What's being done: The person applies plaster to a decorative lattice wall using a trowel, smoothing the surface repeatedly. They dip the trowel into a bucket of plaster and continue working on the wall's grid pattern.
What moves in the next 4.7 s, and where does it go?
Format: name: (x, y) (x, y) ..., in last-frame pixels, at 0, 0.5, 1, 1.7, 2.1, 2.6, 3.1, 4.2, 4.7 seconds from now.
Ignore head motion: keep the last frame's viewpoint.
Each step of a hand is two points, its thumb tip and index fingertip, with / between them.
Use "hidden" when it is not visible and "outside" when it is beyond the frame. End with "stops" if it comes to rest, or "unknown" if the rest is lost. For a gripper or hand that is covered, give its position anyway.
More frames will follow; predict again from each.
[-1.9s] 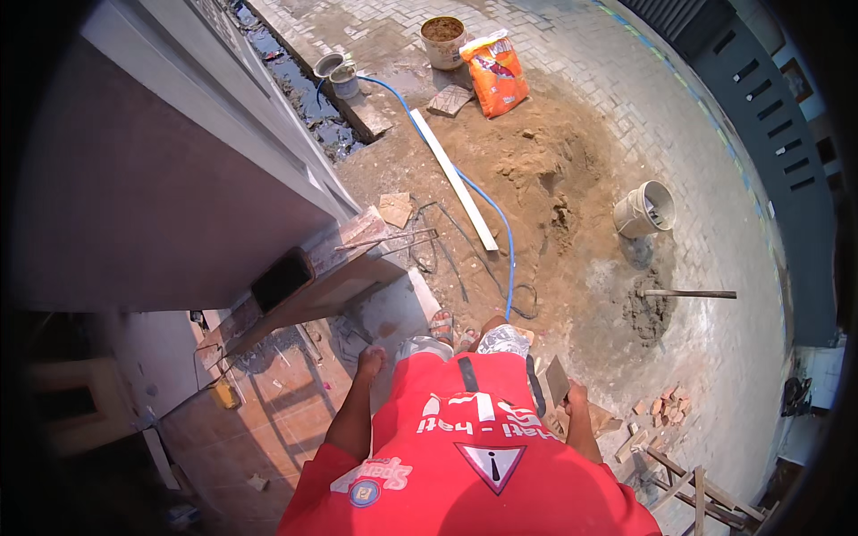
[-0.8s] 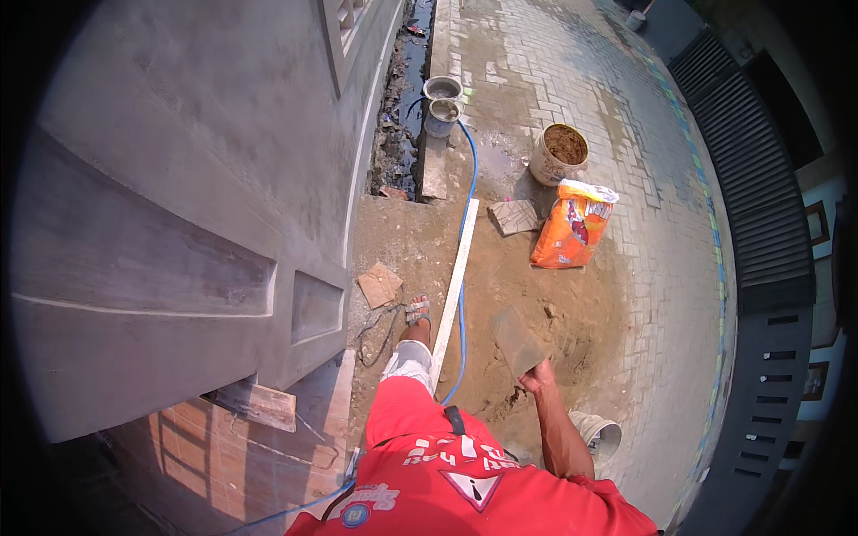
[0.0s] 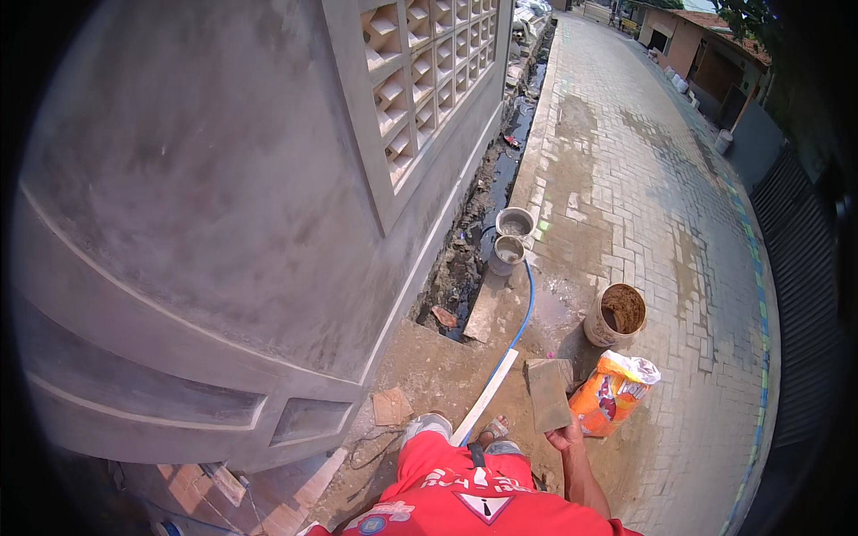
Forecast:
rectangular metal plastering trowel: (550, 395) (500, 312) (468, 232) (461, 118) (439, 57) (415, 43) (424, 59) (421, 25) (419, 10)
left hand: (361, 469)/(360, 469) (396, 405)/(393, 406) (363, 201)/(355, 183) (346, 86)/(330, 57) (335, 87)/(326, 60) stops
right hand: (564, 403)/(554, 398) (517, 311)/(502, 309) (483, 230)/(468, 228) (474, 117)/(459, 116) (449, 59)/(440, 51) (424, 55)/(420, 31) (432, 69)/(424, 46) (428, 35)/(419, 14) (426, 15)/outside

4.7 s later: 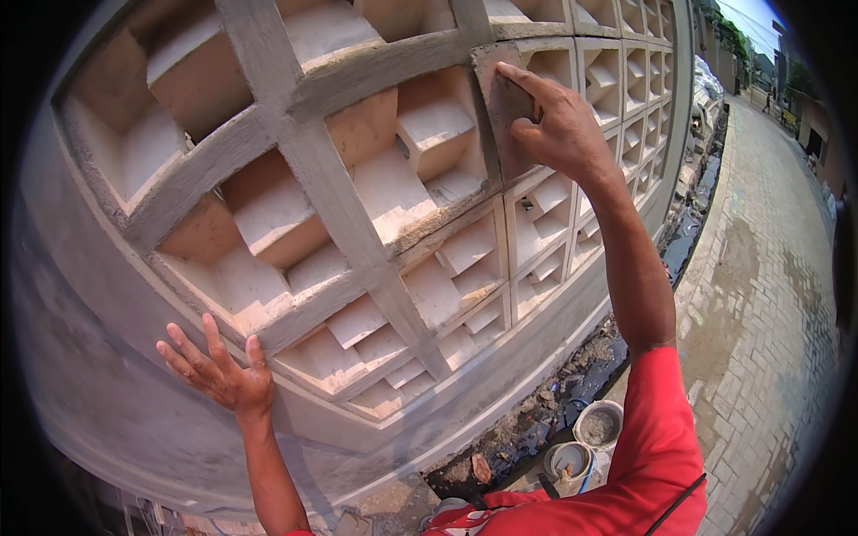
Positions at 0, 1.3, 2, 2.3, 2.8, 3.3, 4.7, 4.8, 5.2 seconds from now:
rectangular metal plastering trowel: (507, 111) (519, 177) (519, 221) (511, 102) (566, 177) (533, 142) (495, 175) (505, 161) (496, 133)
right hand: (523, 127)/(503, 71) (534, 194)/(511, 143) (533, 242)/(516, 195) (535, 116)/(513, 54) (580, 197)/(562, 142) (556, 153)/(528, 107) (515, 186)/(500, 135) (520, 173)/(505, 118) (508, 150)/(491, 98)

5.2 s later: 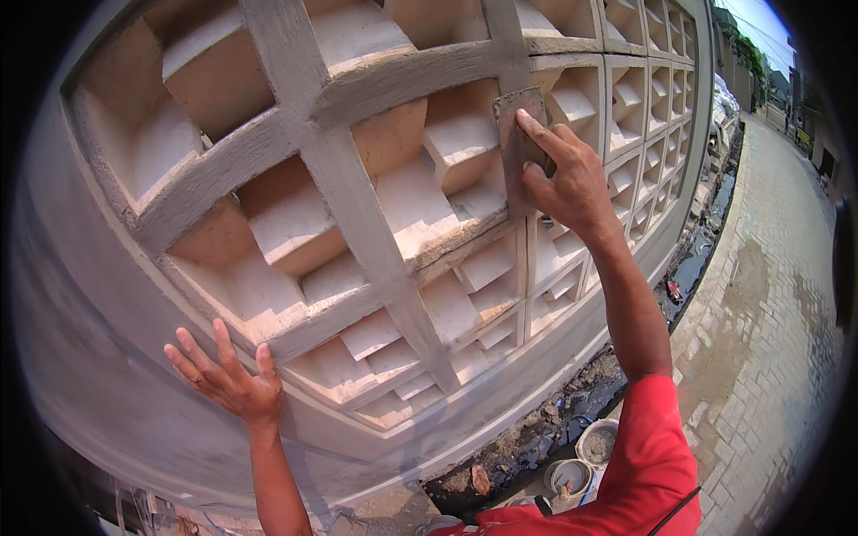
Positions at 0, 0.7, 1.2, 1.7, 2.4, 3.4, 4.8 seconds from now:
rectangular metal plastering trowel: (524, 149) (577, 230) (559, 203) (600, 216) (534, 212) (534, 181) (536, 229)
left hand: (256, 344)/(217, 319) (268, 339)/(232, 315) (271, 339)/(239, 314) (271, 339)/(240, 314) (260, 340)/(230, 315) (251, 340)/(222, 317) (258, 341)/(228, 316)
right hand: (535, 167)/(521, 112) (587, 231)/(562, 181) (548, 181)/(529, 176) (604, 197)/(581, 170) (541, 219)/(534, 171) (546, 188)/(540, 140) (547, 240)/(535, 199)

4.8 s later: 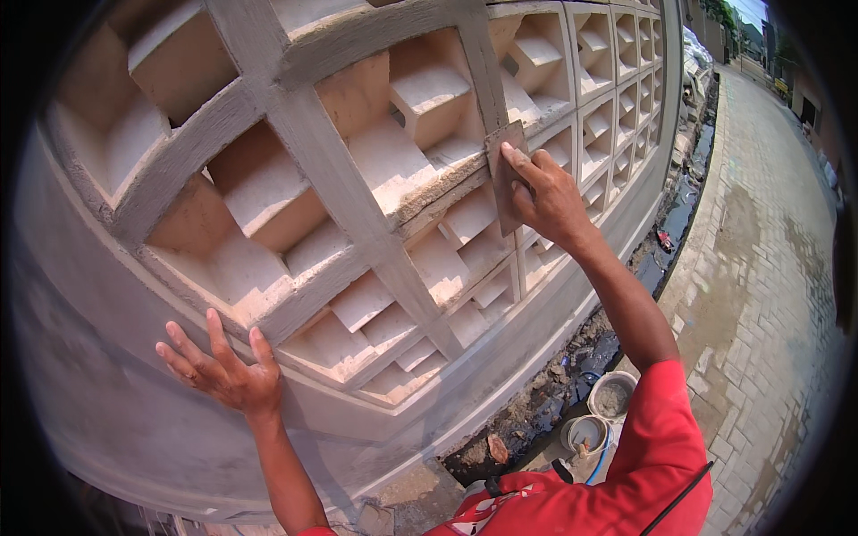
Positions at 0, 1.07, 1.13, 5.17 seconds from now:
rectangular metal plastering trowel: (509, 177) (564, 169) (557, 166) (605, 409)
right hand: (522, 187)/(504, 148) (568, 154)/(538, 124) (563, 155)/(538, 116) (611, 411)/(612, 408)

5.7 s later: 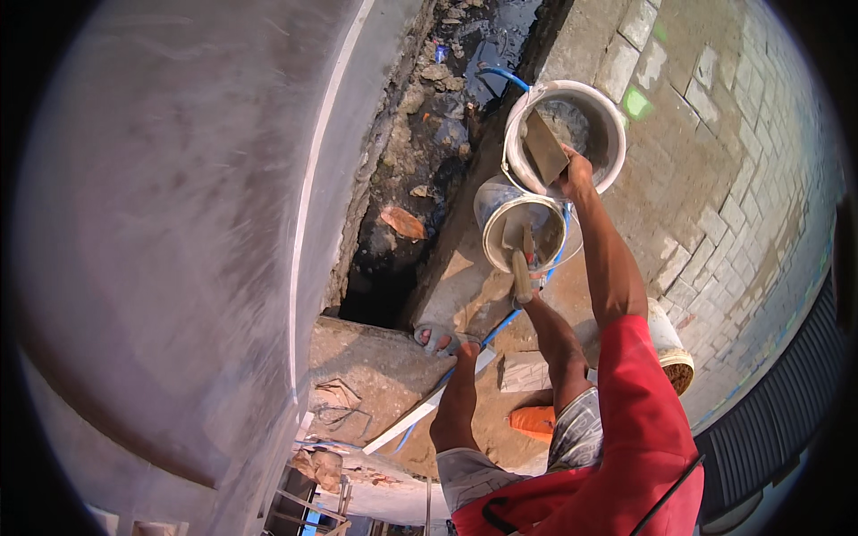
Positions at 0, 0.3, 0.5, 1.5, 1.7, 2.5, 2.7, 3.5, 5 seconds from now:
rectangular metal plastering trowel: (546, 147) (558, 148) (563, 180) hidden hidden hidden hidden hidden hidden
right hand: (563, 152)/(553, 143) (577, 152)/(562, 145) (590, 190)/(567, 180) unknown

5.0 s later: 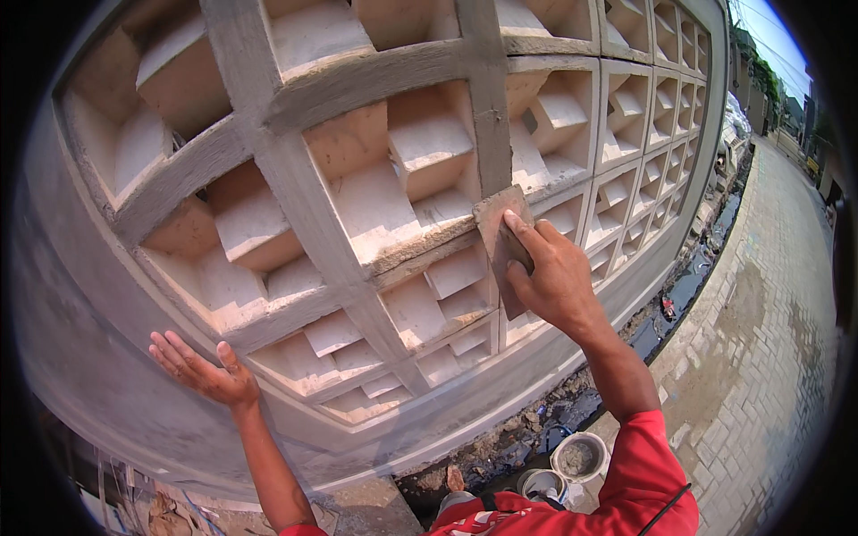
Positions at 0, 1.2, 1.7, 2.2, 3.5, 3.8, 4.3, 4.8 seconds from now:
rectangular metal plastering trowel: (509, 251) (509, 158) (505, 159) (493, 168) (561, 178) (563, 211) (567, 221) (546, 296)
right hand: (520, 256)/(511, 204) (524, 176)/(515, 115) (520, 175)/(512, 115) (510, 197)/(501, 141) (581, 173)/(538, 148) (584, 209)/(537, 185) (584, 215)/(538, 190) (562, 294)/(539, 251)

